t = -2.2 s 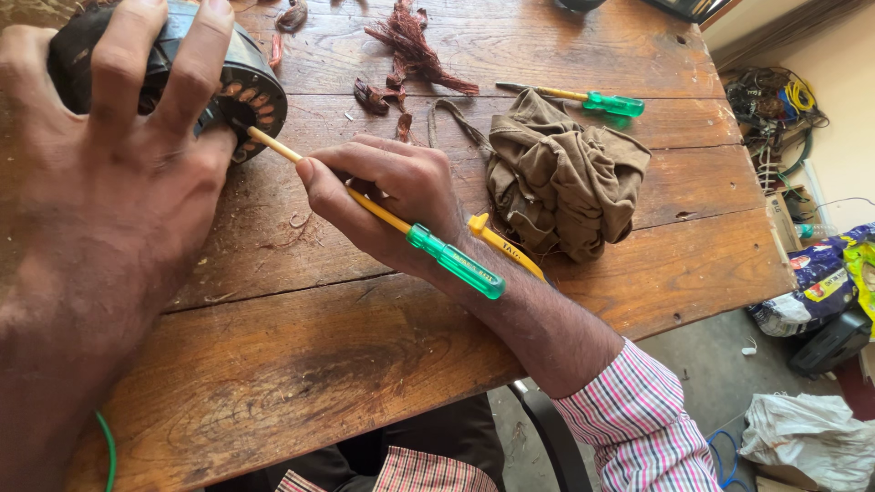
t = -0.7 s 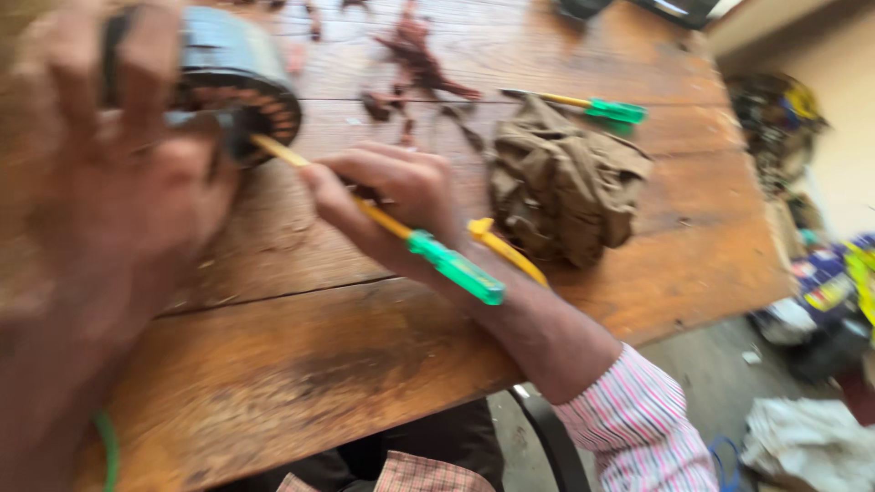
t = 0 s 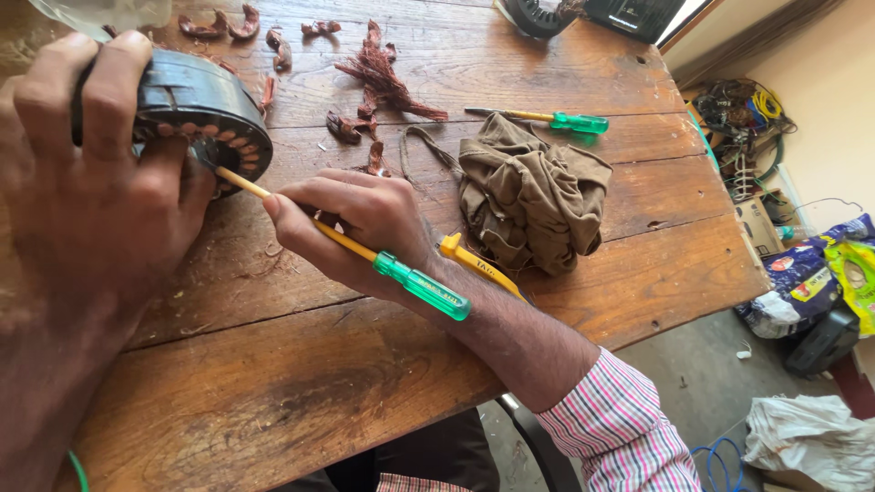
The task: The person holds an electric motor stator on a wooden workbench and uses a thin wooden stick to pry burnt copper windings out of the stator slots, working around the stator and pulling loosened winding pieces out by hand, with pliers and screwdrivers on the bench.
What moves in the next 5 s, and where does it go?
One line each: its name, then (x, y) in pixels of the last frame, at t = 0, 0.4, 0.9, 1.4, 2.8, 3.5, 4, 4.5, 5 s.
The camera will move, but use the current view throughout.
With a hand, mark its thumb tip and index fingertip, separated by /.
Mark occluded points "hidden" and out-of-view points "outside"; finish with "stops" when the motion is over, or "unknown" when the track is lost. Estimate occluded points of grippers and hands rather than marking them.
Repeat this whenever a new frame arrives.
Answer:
black round motor stator with copper windings: (194, 120) (189, 121) (130, 135) (145, 128) (203, 175) (243, 180) (267, 190) (252, 204) (251, 198)
long screwdriver with yellow shaft and green handle: (355, 247) (356, 243) (370, 215) (354, 211) (313, 202) (354, 233) stops
left hand: (186, 175)/(159, 134) (201, 193)/(173, 159) outside (46, 124)/(46, 89) (219, 276)/(175, 244) (232, 226)/(180, 222) (251, 223)/(218, 237) (236, 268)/(213, 251) (242, 277)/(230, 251)
right hand: (270, 209)/(274, 205) (277, 204)/(279, 197) (290, 163)/(285, 153) (290, 159)/(273, 134) (264, 235)/(248, 109) (298, 260)/(319, 151) (291, 260)/(310, 157) (297, 267)/(328, 158) (293, 270)/(321, 160)

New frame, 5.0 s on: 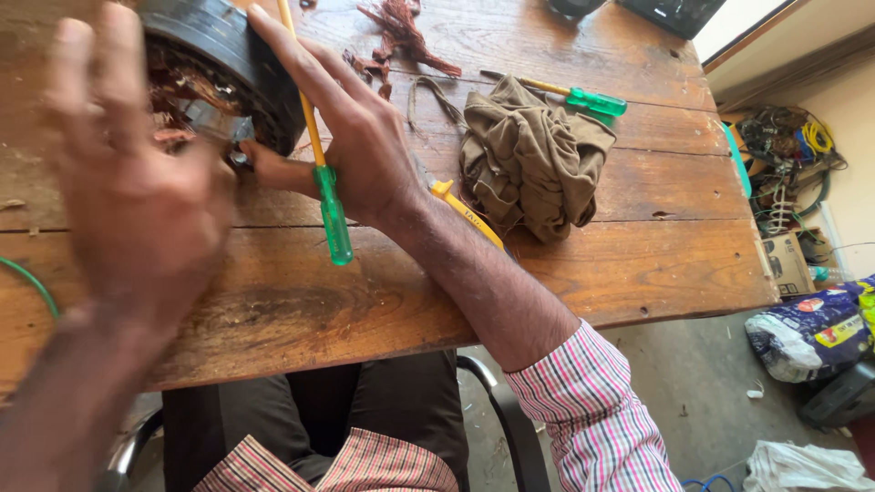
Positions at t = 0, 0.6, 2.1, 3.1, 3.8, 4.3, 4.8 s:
black round motor stator with copper windings: (216, 75) (212, 74) (206, 68) (205, 70) (204, 71) (202, 73) (192, 69)
long screwdriver with yellow shaft and green handle: (312, 128) (303, 129) (295, 126) (295, 119) (310, 99) (313, 111) (308, 112)
left hand: (207, 166)/(199, 139) (226, 143)/(184, 131) (198, 121)/(174, 122) (215, 115)/(179, 108) (238, 175)/(213, 158) (209, 121)/(83, 0) (183, 141)/(79, 12)
right hand: (248, 154)/(273, 24) (250, 154)/(272, 27) (236, 155)/(258, 19) (253, 150)/(253, 13) (288, 120)/(269, 0) (269, 118)/(272, 3) (269, 120)/(261, 1)

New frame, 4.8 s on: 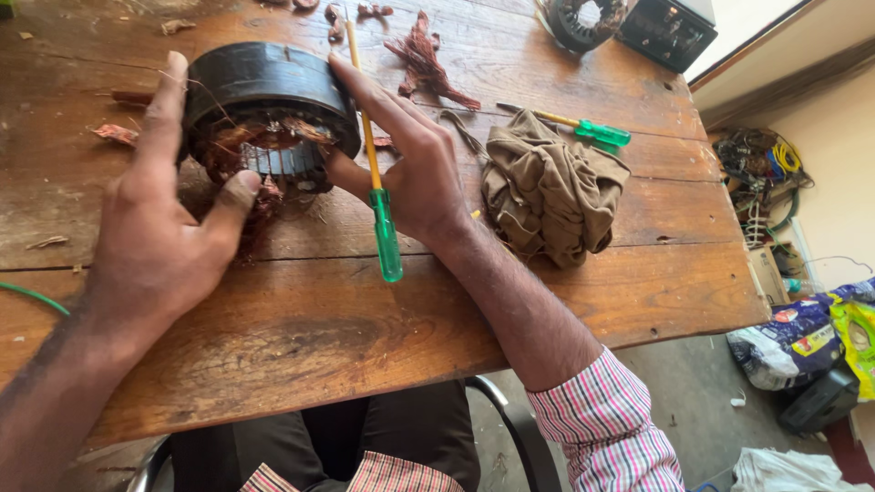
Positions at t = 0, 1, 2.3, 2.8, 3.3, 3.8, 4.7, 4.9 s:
black round motor stator with copper windings: (269, 118) (272, 107) (244, 94) (241, 93) (234, 93) (235, 95) (259, 102) (256, 102)
long screwdriver with yellow shaft and green handle: (372, 156) (364, 141) (345, 250) (365, 217) (341, 259) (361, 240) (340, 236) (352, 233)
left hand: (256, 184)/(169, 65) (255, 187)/(214, 38) (260, 193)/(216, 57) (272, 191)/(212, 56) (280, 193)/(192, 56) (271, 175)/(222, 74) (285, 185)/(250, 145) (280, 184)/(248, 146)
right hand: (331, 162)/(341, 58) (321, 153)/(324, 43) (304, 228)/(274, 195) (316, 187)/(302, 186) (311, 240)/(260, 191) (318, 210)/(277, 180) (309, 219)/(274, 175) (313, 207)/(277, 177)

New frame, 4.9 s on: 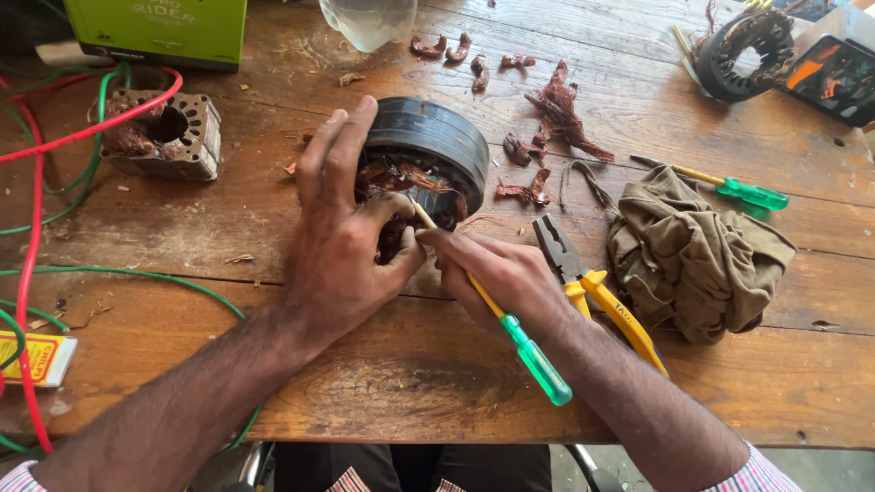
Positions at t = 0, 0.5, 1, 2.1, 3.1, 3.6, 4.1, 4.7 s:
black round motor stator with copper windings: (416, 164) (421, 167) (420, 170) (421, 170) (436, 177) (433, 176) (420, 167) (424, 169)
long screwdriver with yellow shaft and green handle: (485, 297) (466, 294) (481, 309) (489, 297) (507, 292) (499, 298) (494, 311) (496, 314)
left hand: (423, 240)/(402, 203) (427, 240)/(406, 203) (430, 245)/(411, 209) (417, 244)/(426, 223) (414, 239)/(393, 251) (400, 228)/(381, 229) (416, 249)/(399, 203) (429, 252)/(386, 197)
right hand: (450, 265)/(423, 235) (458, 276)/(423, 219) (453, 262)/(437, 233) (452, 277)/(435, 244) (471, 252)/(463, 219) (466, 256)/(464, 228) (461, 281)/(445, 253) (459, 288)/(435, 259)

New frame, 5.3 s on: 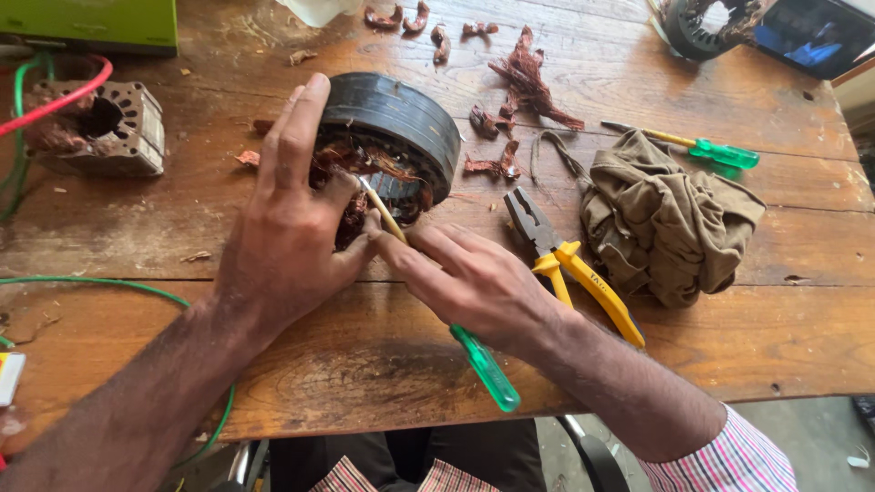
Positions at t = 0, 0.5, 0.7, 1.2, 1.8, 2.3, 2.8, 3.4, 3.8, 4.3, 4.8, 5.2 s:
black round motor stator with copper windings: (383, 148) (381, 144) (382, 138) (376, 145) (398, 151) (390, 149) (381, 144) (369, 142) (365, 144) (383, 152) (382, 150) (374, 146)
long screwdriver with yellow shaft and green handle: (437, 294) (437, 278) (448, 274) (480, 289) (464, 281) (451, 281) (470, 253) (486, 281) (464, 279) stops
left hand: (389, 225)/(347, 168) (392, 219)/(365, 177) (391, 211)/(364, 174) (391, 239)/(362, 222) (388, 238)/(361, 242) (406, 221)/(358, 183) (402, 221)/(351, 183) (380, 201)/(342, 174) (397, 226)/(354, 205) (375, 240)/(341, 223) (406, 261)/(376, 219) (390, 227)/(356, 181)
right hand: (410, 276)/(384, 235) (417, 255)/(393, 218) (418, 228)/(404, 186) (438, 253)/(426, 232) (419, 251)/(403, 216) (429, 266)/(404, 226) (414, 232)/(395, 202) (429, 247)/(424, 242) (408, 242)/(402, 199) (417, 243)/(415, 213) (421, 250)/(417, 208) (431, 263)/(417, 209)

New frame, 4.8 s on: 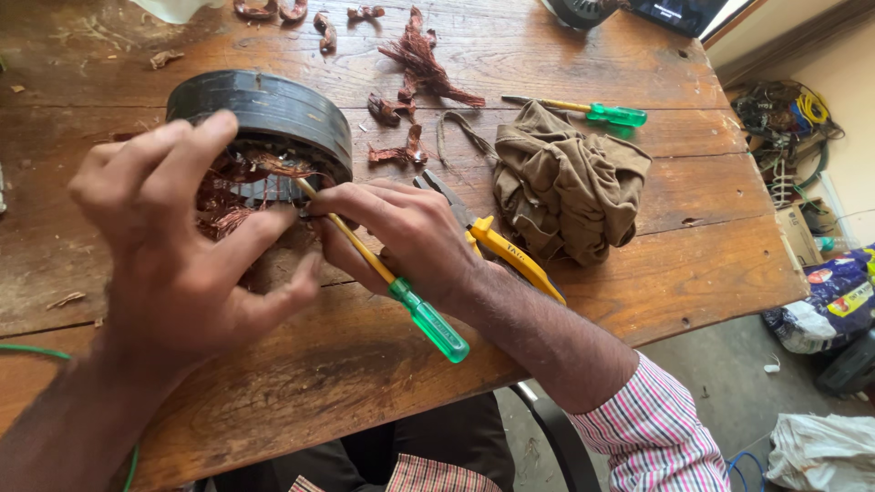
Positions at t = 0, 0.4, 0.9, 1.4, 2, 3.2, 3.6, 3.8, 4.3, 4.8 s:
long screwdriver with yellow shaft and green handle: (376, 264) (375, 265) (363, 267) (373, 250) (364, 256) (381, 275) (377, 265) (377, 262) (372, 271) (356, 266)
left hand: (310, 257)/(269, 219) (293, 226)/(247, 183) (295, 221)/(230, 198) (281, 216)/(231, 195) (279, 213)/(238, 200) (314, 232)/(236, 183) (310, 229)/(232, 185) (309, 225)/(226, 181) (259, 200)/(220, 191) (272, 206)/(240, 188)
right hand: (327, 244)/(311, 201) (341, 256)/(312, 202) (332, 252)/(311, 229) (326, 235)/(311, 211) (312, 245)/(278, 202) (345, 256)/(313, 234) (331, 245)/(300, 230) (321, 245)/(289, 226) (323, 247)/(289, 227) (331, 240)/(291, 201)

